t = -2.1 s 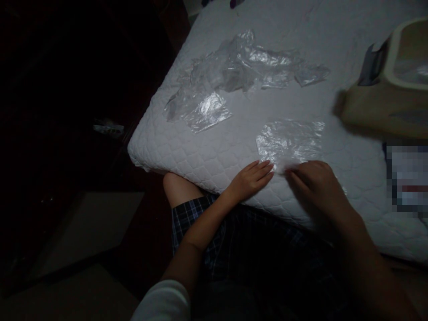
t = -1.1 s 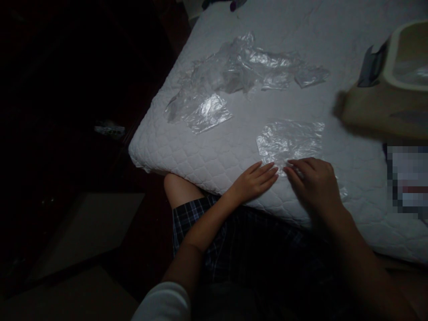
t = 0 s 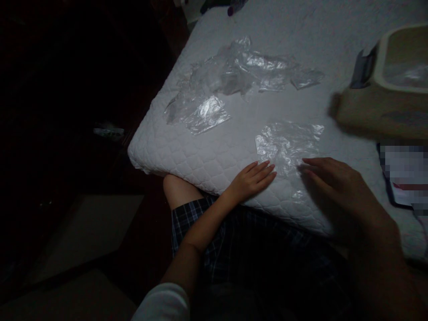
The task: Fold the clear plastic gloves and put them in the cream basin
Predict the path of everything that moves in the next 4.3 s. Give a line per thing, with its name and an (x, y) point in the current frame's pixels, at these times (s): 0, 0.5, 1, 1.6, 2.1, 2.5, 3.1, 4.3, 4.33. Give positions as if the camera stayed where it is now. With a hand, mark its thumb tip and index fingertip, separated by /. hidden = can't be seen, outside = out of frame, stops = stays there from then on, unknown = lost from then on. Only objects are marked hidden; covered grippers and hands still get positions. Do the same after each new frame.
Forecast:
left hand: (261, 181)/(274, 175) (276, 187)/(285, 182) (276, 188)/(284, 182) (276, 189)/(287, 183) (276, 190)/(286, 184) (275, 190)/(286, 185) (275, 190)/(287, 185) (269, 182)/(272, 169) (269, 182)/(272, 169)
right hand: (307, 173)/(300, 163) (314, 186)/(302, 179) (303, 183)/(299, 176) (302, 177)/(299, 176) (297, 171)/(299, 168) (294, 170)/(294, 164) (294, 170)/(292, 168) (278, 184)/(281, 157) (278, 184)/(282, 157)

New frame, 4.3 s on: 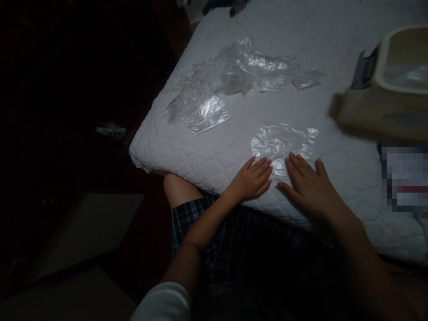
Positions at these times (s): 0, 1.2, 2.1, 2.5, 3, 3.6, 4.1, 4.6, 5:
left hand: (269, 182)/(272, 169) (268, 183)/(275, 170) (269, 182)/(274, 171) (279, 190)/(284, 177) (282, 192)/(287, 180) (281, 192)/(289, 181) (281, 192)/(289, 180) (264, 183)/(271, 172) (258, 179)/(265, 170)
right hand: (278, 184)/(282, 157) (280, 182)/(280, 169) (289, 180)/(289, 163) (325, 176)/(318, 170) (314, 179)/(312, 174) (303, 167)/(309, 163) (294, 171)/(288, 166) (306, 168)/(304, 162) (299, 184)/(297, 179)

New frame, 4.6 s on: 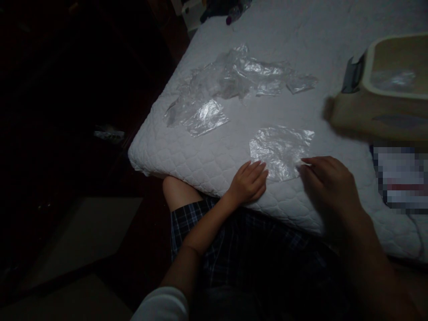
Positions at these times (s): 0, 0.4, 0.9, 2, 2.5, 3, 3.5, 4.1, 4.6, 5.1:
clear plastic glove: (282, 152) (281, 153) (279, 155) (277, 156) (278, 158) (278, 160) (279, 163) (279, 163) (278, 159) (280, 164)
left hand: (263, 184)/(269, 173) (257, 180)/(263, 172) (264, 187)/(269, 176) (250, 144)/(250, 143) (248, 145)/(250, 144) (247, 145)/(251, 143) (245, 146)/(252, 145) (249, 148)/(254, 148) (251, 150)/(254, 147) (253, 150)/(255, 149)
right hand: (302, 169)/(300, 162) (296, 184)/(294, 179) (309, 174)/(301, 173) (297, 145)/(299, 142) (295, 144)/(298, 138) (296, 145)/(298, 143) (301, 146)/(299, 144) (303, 147)/(297, 146) (260, 165)/(257, 146) (290, 165)/(290, 147)

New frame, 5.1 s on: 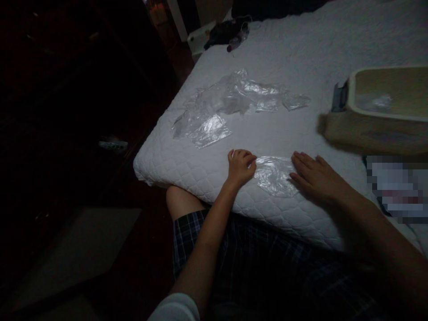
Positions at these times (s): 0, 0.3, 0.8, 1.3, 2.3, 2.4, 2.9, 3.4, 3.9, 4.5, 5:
clear plastic glove: (281, 175) (283, 175) (282, 176) (281, 176) (281, 176) (281, 176) (281, 177) (279, 177) (279, 180) (271, 181) (277, 181)
left hand: (254, 161)/(256, 160) (254, 160)/(256, 160) (257, 160)/(256, 158) (252, 160)/(247, 167) (257, 169)/(253, 166) (258, 169)/(253, 166) (260, 170)/(253, 168) (256, 172)/(254, 169) (252, 172)/(253, 171) (253, 172)/(255, 174) (248, 173)/(255, 173)
right hand: (290, 175)/(289, 158) (315, 162)/(315, 157) (298, 171)/(305, 168) (307, 168)/(310, 172) (301, 174)/(303, 173) (301, 174)/(303, 172) (300, 172)/(304, 172) (300, 172)/(304, 171) (307, 179)/(304, 167) (270, 195)/(270, 173) (267, 208)/(263, 188)

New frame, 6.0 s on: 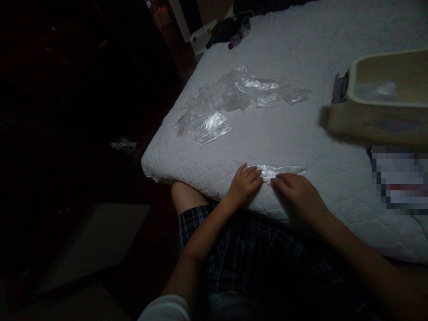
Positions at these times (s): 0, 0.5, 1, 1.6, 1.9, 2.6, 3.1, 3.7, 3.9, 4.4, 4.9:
clear plastic glove: (277, 172) (271, 176) (270, 174) (278, 174) (279, 173) (274, 171) (274, 169) (280, 165) (281, 163) (281, 163) (281, 169)
left hand: (261, 182)/(262, 181) (262, 184)/(271, 175) (262, 188)/(268, 173) (262, 188)/(264, 172) (262, 188)/(263, 172) unknown
right hand: (279, 187)/(271, 182) (267, 188)/(268, 168) (266, 192)/(268, 168) (287, 186)/(292, 165) (298, 180)/(304, 161) (278, 195)/(272, 176) (284, 183)/(277, 171) (304, 172)/(294, 158) (287, 183)/(276, 171) (282, 181)/(273, 172) (287, 179)/(281, 176)

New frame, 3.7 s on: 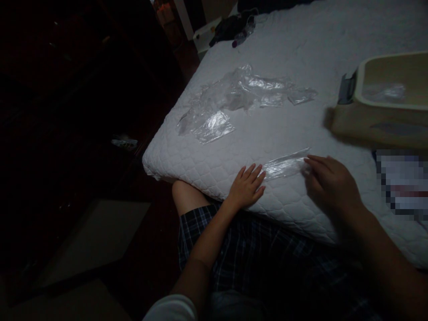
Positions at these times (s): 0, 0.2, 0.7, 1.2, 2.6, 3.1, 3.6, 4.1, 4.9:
left hand: (264, 188)/(265, 173) (264, 188)/(265, 173) (264, 189)/(263, 173) (254, 183)/(262, 173) (272, 175)/(273, 172) (275, 169)/(271, 174) stops
right hand: (308, 173)/(298, 159) (289, 184)/(279, 171) (285, 182)/(276, 173) (290, 180)/(283, 177) (289, 181)/(284, 178) (288, 175)/(288, 175) (290, 169)/(294, 161) (291, 170)/(294, 163) (281, 181)/(277, 161)

